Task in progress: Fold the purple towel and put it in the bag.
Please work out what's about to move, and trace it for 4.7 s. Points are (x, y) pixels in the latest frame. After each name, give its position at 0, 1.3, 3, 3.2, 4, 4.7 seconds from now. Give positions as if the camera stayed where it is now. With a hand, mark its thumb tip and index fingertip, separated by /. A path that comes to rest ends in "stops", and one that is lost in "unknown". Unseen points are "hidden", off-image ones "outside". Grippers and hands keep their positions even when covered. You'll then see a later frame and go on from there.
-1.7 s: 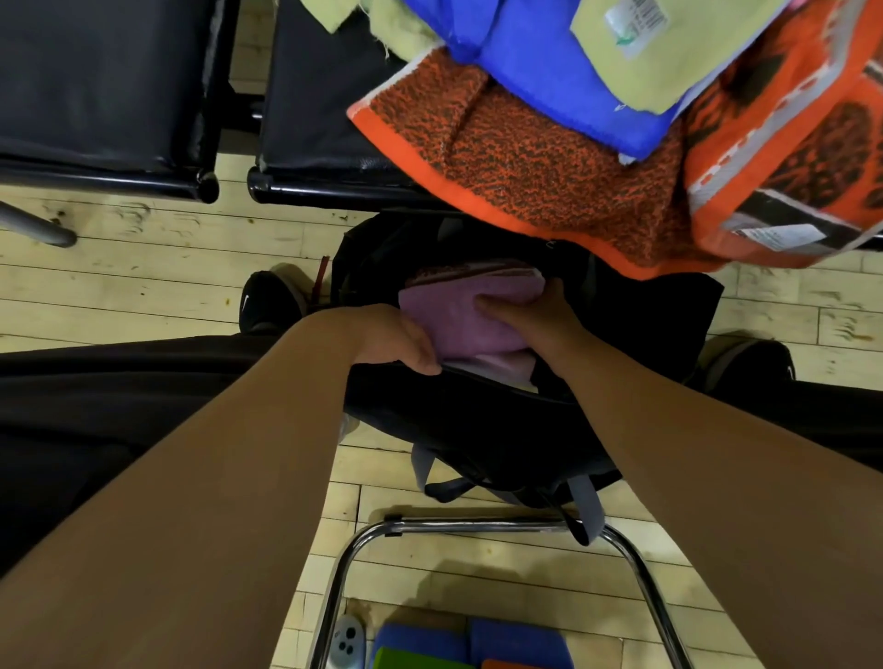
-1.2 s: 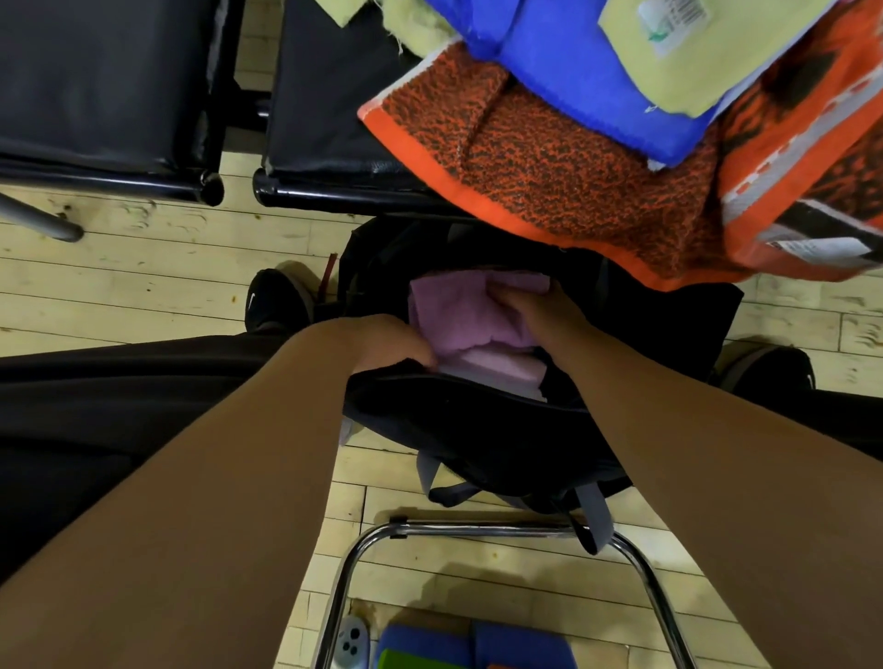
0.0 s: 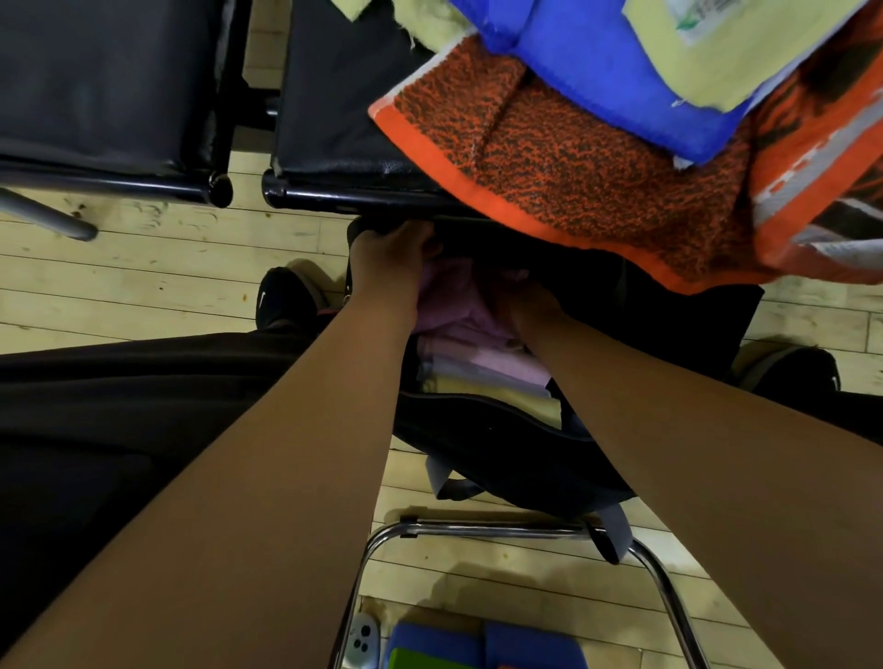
purple towel: (458, 297) (477, 299) (477, 315) (477, 315) (477, 315) (496, 321)
folded pale yellow towel: (504, 399) (484, 388) hidden (531, 403) (497, 400) (477, 399)
black bag: (531, 441) (522, 438) (572, 456) (570, 458) (607, 376) (607, 376)
left hand: (417, 240)/(424, 240) (443, 295)/(418, 275) unknown
right hand: (491, 277)/(499, 289) (492, 401)/(500, 380) (586, 406)/(582, 403) (578, 412)/(583, 404) (509, 429)/(524, 408) (488, 418)/(522, 406)

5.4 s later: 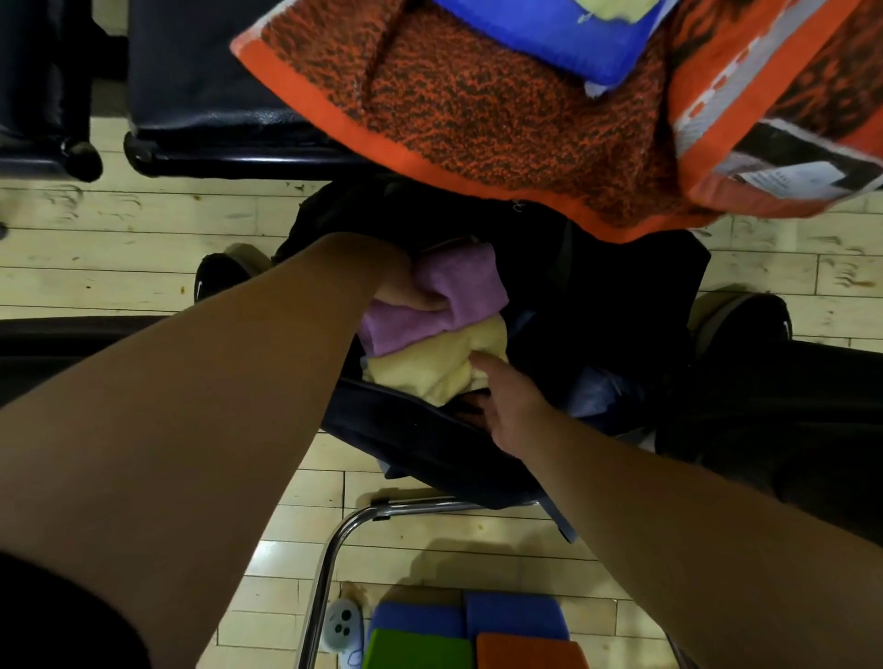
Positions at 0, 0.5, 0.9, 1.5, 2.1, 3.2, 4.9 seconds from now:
purple towel: (448, 292) (440, 289) (429, 287) (401, 308) (396, 315) (356, 284) (356, 284)
folded pale yellow towel: (435, 363) (477, 344) (486, 325) (469, 306) (441, 290) (443, 271) (482, 297)
black bag: (552, 338) (552, 338) (552, 338) (552, 338) (552, 338) (467, 400) (498, 400)
left hand: (464, 306)/(410, 266) (460, 294)/(405, 260) (447, 307)/(397, 294) (430, 273)/(384, 245) (391, 257)/(385, 227) (397, 367)/(400, 362) unknown
right hand: (465, 357)/(462, 363) (501, 307)/(480, 323) (506, 274)/(489, 305) (458, 256)/(476, 279) (438, 244)/(447, 265) (395, 298)/(422, 307) (472, 290)/(468, 299)

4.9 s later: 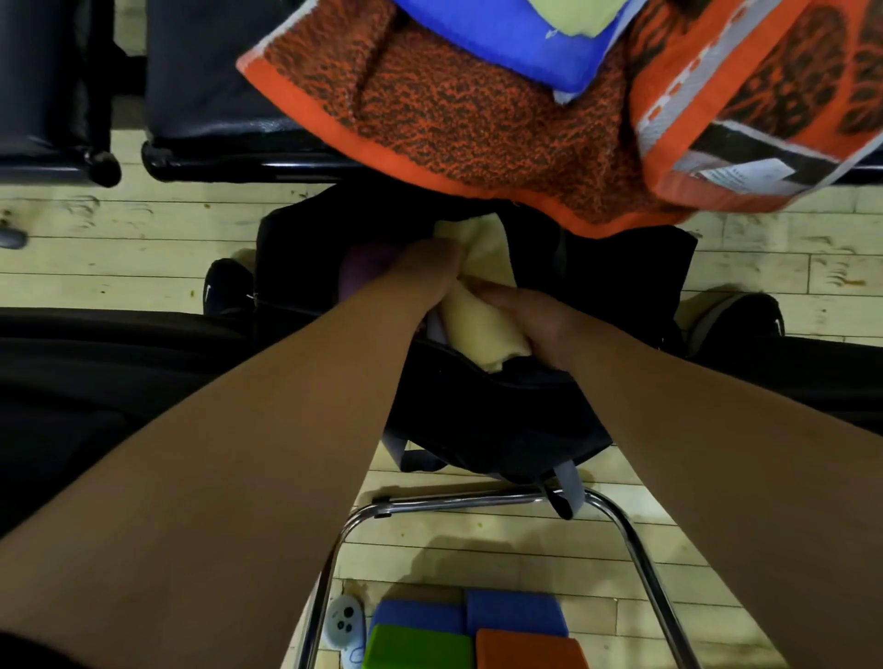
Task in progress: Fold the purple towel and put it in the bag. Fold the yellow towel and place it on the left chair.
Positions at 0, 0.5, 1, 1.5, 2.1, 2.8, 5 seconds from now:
folded pale yellow towel: (477, 297) (454, 273) (451, 270) (448, 272) (441, 260) (471, 296) (463, 311)
black bag: (504, 393) (504, 393) (502, 380) (513, 367) (516, 376) stops
right hand: (467, 290)/(464, 300) (427, 310)/(422, 301) (537, 379)/(547, 373) (554, 287)/(562, 277) (449, 269)/(458, 282) (480, 291)/(473, 299) (510, 298)/(530, 315)

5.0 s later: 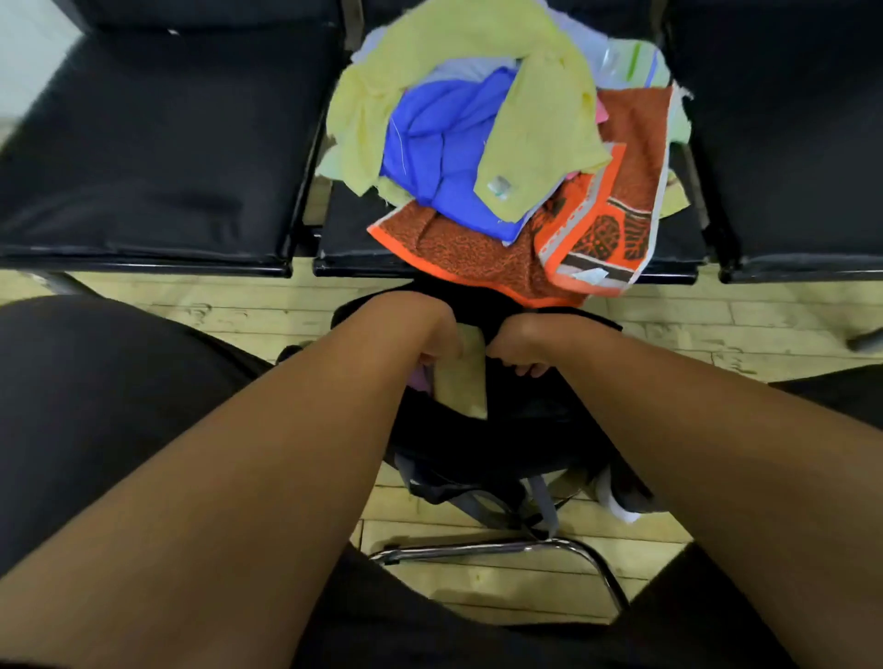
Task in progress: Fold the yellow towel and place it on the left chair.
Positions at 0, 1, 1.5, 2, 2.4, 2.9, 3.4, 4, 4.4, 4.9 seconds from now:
yellow towel with label: (483, 41) (493, 29) (481, 28) (467, 28) (524, 17) outside outside outside outside outside
left hand: (452, 363)/(424, 373) (482, 215)/(515, 189) (516, 169)/(514, 164) (474, 114)/(501, 60) (509, 22)/outside unknown
right hand: (492, 354)/(506, 368) (549, 185)/(537, 204) (557, 160)/(536, 146) (531, 136)/(560, 47) (554, 66)/(558, 40) outside unknown

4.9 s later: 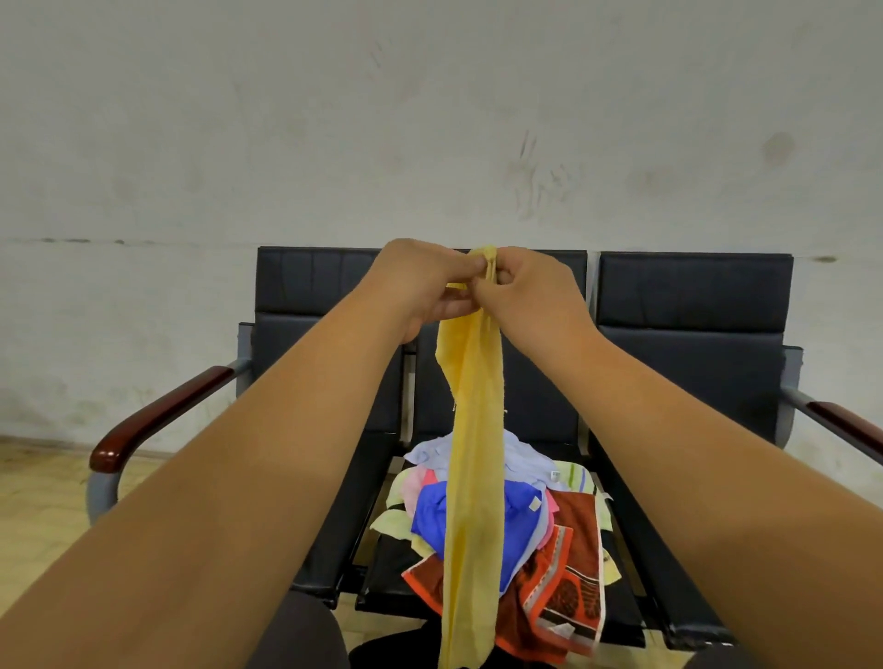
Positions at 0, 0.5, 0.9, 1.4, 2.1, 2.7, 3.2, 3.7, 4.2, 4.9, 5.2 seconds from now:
yellow towel with label: (476, 462) (476, 439) (503, 428) (505, 423) (497, 424) (497, 502) (491, 569) (472, 648) (462, 584) (469, 572) (469, 576)
left hand: (485, 269)/(477, 273) (446, 287)/(464, 313) (443, 292)/(463, 273) (446, 246)/(450, 239) (450, 229)/(459, 239) (416, 346)/(431, 337) (462, 467)/(489, 503) (444, 579)/(461, 571) (445, 552)/(418, 509) (434, 517)/(436, 505) (438, 527)/(432, 521)
right hand: (476, 275)/(471, 286) (526, 229)/(517, 222) (566, 203)/(545, 205) (569, 223)/(552, 226) (555, 252)/(540, 259) (534, 391)/(493, 402) (527, 470)/(506, 466) (511, 587)/(491, 586) (505, 549)/(517, 533) (508, 526)/(511, 505) (511, 545)/(518, 544)

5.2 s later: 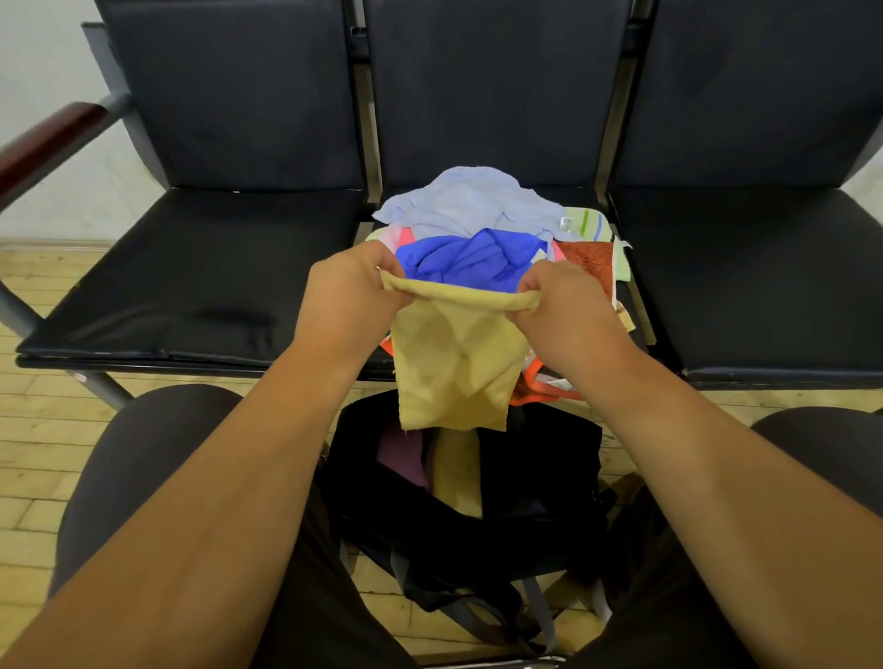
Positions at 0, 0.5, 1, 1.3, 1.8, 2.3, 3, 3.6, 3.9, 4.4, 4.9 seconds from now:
yellow towel with label: (455, 345) (467, 345) (490, 340) (484, 350) (478, 355) (477, 296) (476, 334) (465, 327) (455, 327) (403, 312) (285, 275)
left hand: (411, 291)/(400, 284) (402, 284)/(409, 273) (446, 281)/(469, 317) (464, 285)/(482, 307) (448, 300)/(450, 305) (417, 256)/(423, 239) (422, 291)/(421, 280) (425, 353)/(428, 314) (421, 338)/(409, 330) (358, 303)/(360, 306) (262, 297)/(246, 309)
right hand: (511, 305)/(520, 304) (507, 293)/(496, 290) (514, 297)/(493, 293) (527, 292)/(500, 280) (529, 315)/(508, 310) (531, 252)/(514, 234) (533, 272)/(514, 274) (489, 334)/(490, 283) (482, 341)/(494, 313) (440, 278)/(446, 285) (308, 234)/(309, 237)

